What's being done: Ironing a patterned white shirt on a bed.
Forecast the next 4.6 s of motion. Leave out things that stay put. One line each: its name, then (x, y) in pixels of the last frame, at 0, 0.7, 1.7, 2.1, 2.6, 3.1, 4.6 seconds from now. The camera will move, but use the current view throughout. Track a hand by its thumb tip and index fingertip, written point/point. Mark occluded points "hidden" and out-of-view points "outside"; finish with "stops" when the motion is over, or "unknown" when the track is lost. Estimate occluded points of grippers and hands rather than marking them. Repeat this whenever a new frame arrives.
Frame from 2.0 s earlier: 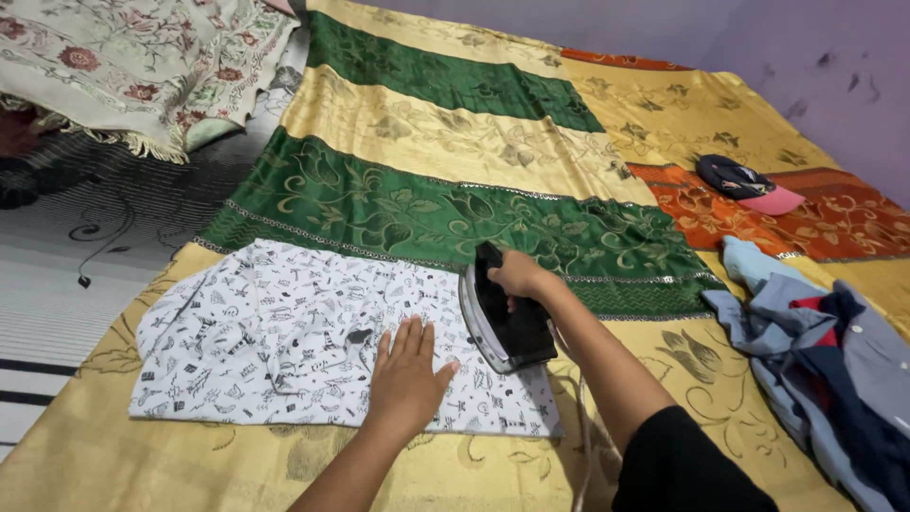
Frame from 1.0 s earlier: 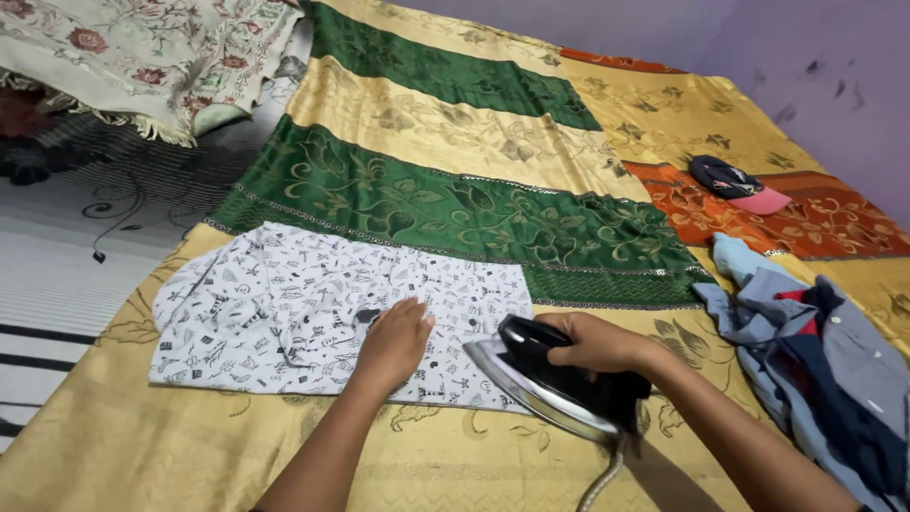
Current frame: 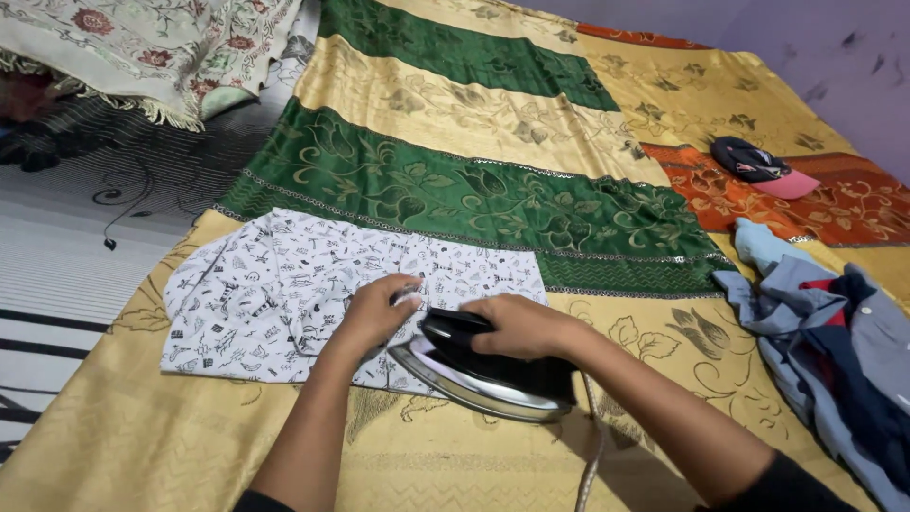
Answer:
black clothes iron: (486, 367) (491, 380) (577, 386) (525, 356) (472, 318) (462, 273) (516, 313)
left hand: (417, 300)/(417, 282) (415, 317)/(413, 291) (411, 313)/(410, 290) (408, 311)/(407, 286) (405, 325)/(395, 270) (403, 323)/(398, 282) (402, 326)/(396, 286)
right hand: (478, 348)/(467, 334) (493, 367)/(476, 349) (572, 358)/(560, 337) (515, 315)/(518, 313) (459, 264)/(466, 271) (450, 227)/(454, 237) (498, 265)/(507, 274)

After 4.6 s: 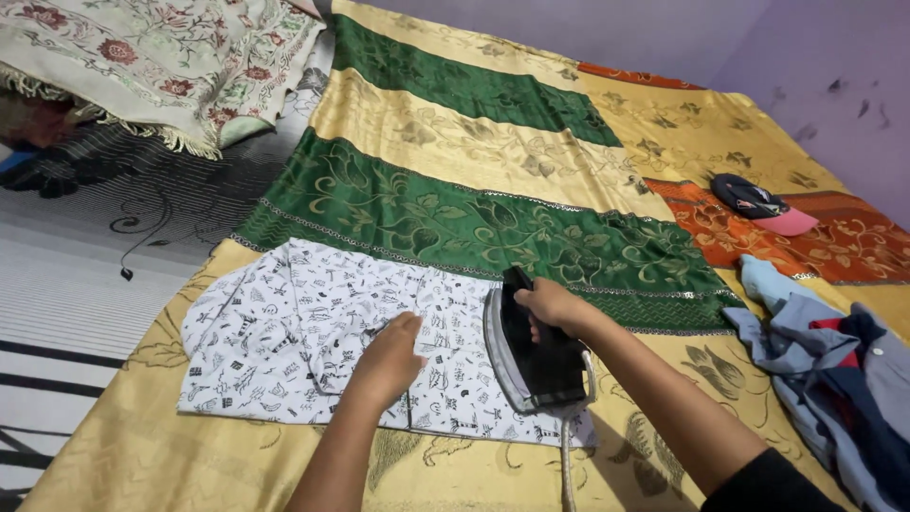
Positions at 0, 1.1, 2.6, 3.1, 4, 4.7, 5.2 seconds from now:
black clothes iron: (536, 346) (486, 336) (567, 381) (579, 354) (586, 362) (674, 394) (702, 391)
left hand: (422, 360)/(415, 318) (422, 357)/(415, 314) (424, 363)/(419, 320) (415, 361)/(437, 336) (415, 360)/(434, 334) (415, 362)/(432, 336) (422, 357)/(438, 328)
right hand: (517, 296)/(526, 305) (469, 294)/(476, 300) (549, 327)/(555, 334) (563, 304)/(570, 313) (564, 310)/(571, 322) (656, 345)/(665, 362) (651, 306)/(668, 296)

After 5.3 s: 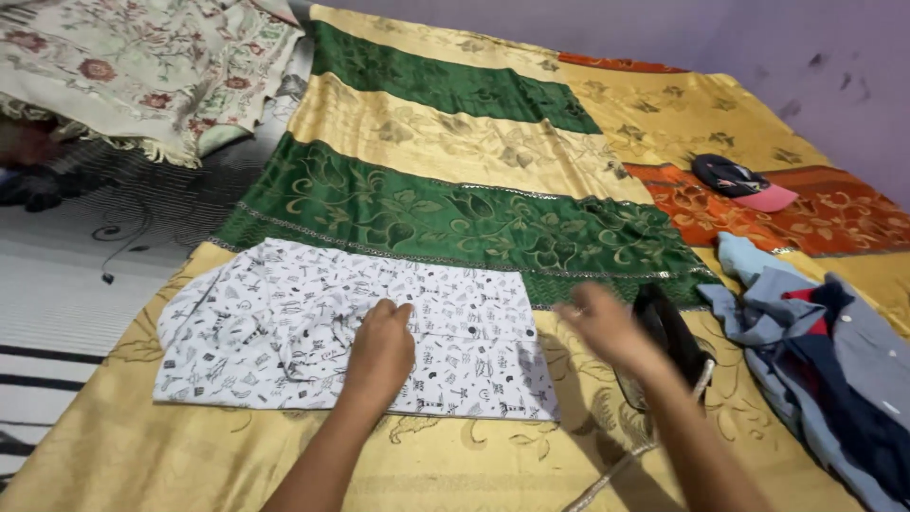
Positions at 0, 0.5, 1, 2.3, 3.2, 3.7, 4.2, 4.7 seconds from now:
black clothes iron: (665, 348) (665, 348) (665, 348) (665, 348) (665, 348) (666, 356) (607, 347) (475, 373)
patterned white shirt: (353, 331) (365, 339) (451, 360) (390, 345) (381, 343) stops
left hand: (404, 334)/(413, 309) (406, 341)/(402, 326) (461, 368)/(463, 354) (339, 316)/(325, 302) (390, 348)/(363, 308) (475, 417)/(471, 366) (428, 363)/(417, 324) (388, 344)/(358, 310)
right hand: (557, 307)/(572, 299) (527, 328)/(534, 342) (595, 310)/(589, 307) (416, 335)/(441, 305) (468, 360)/(486, 319) (654, 316)/(679, 330) (601, 295)/(604, 308) (470, 313)/(477, 326)

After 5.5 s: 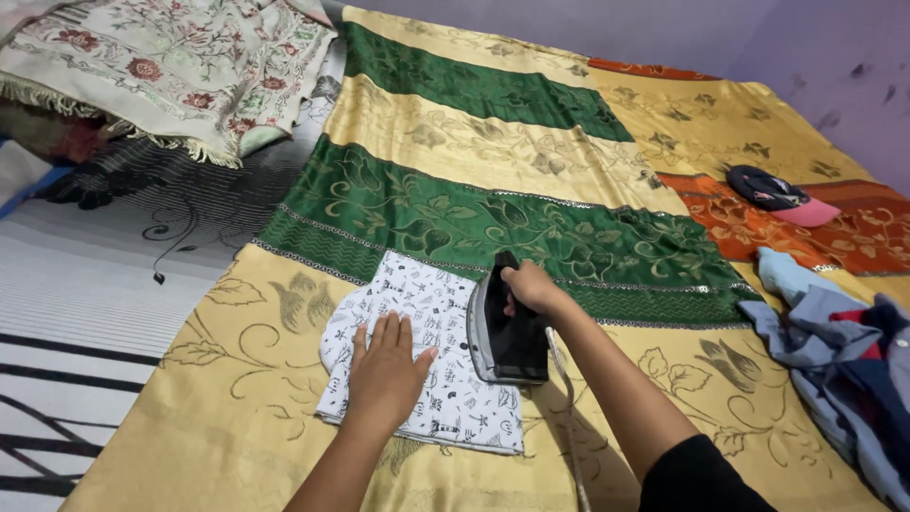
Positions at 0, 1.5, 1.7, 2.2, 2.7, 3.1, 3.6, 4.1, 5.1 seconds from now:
black clothes iron: (506, 323) (523, 366) (532, 407) (566, 433) (471, 398) (393, 387) (489, 413) (569, 357) (446, 298)
left hand: (433, 349)/(403, 316) (430, 345)/(402, 314) (431, 345)/(402, 314) (412, 339)/(401, 318) (328, 284)/(362, 285) (261, 270)/(306, 264) (378, 339)/(373, 302) (373, 338)/(369, 303) (369, 341)/(333, 295)
right hand: (504, 274)/(511, 289) (517, 308)/(522, 319) (524, 344)/(527, 350) (552, 383)/(538, 372) (451, 372)/(444, 365) (364, 373)/(369, 373) (462, 382)/(465, 377) (549, 329)/(543, 319) (439, 283)/(439, 273)

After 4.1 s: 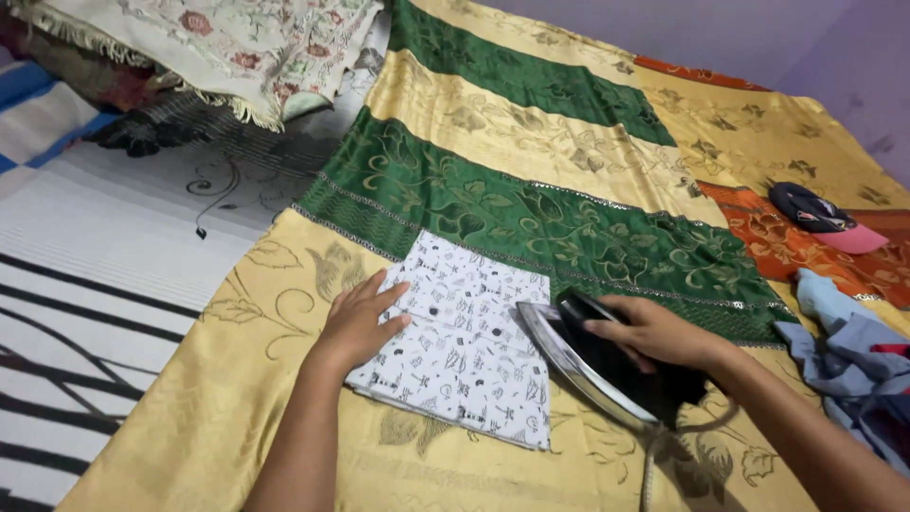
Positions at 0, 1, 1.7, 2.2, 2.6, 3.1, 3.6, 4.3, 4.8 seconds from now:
black clothes iron: (611, 358) (488, 287) (479, 266) (514, 273) (604, 318) (656, 347) (688, 355) stops
patterned white shirt: (458, 338) (458, 338) (458, 338) (458, 338) (458, 338) (458, 338) (471, 360) (559, 261) (488, 341)
left hand: (407, 319)/(405, 284) (404, 322)/(371, 273) (404, 323)/(374, 275) (403, 325)/(373, 277) (401, 328)/(371, 279) (403, 327)/(378, 277) (478, 360)/(465, 340) (464, 225)/(510, 229) (404, 302)/(411, 312)
right hand: (588, 329)/(581, 319) (479, 271)/(477, 262) (462, 242)/(468, 234) (493, 246)/(505, 244) (586, 281)/(592, 277) (635, 300)/(662, 292) (522, 347)/(525, 361) (553, 267)/(558, 220) (484, 419)/(474, 374)

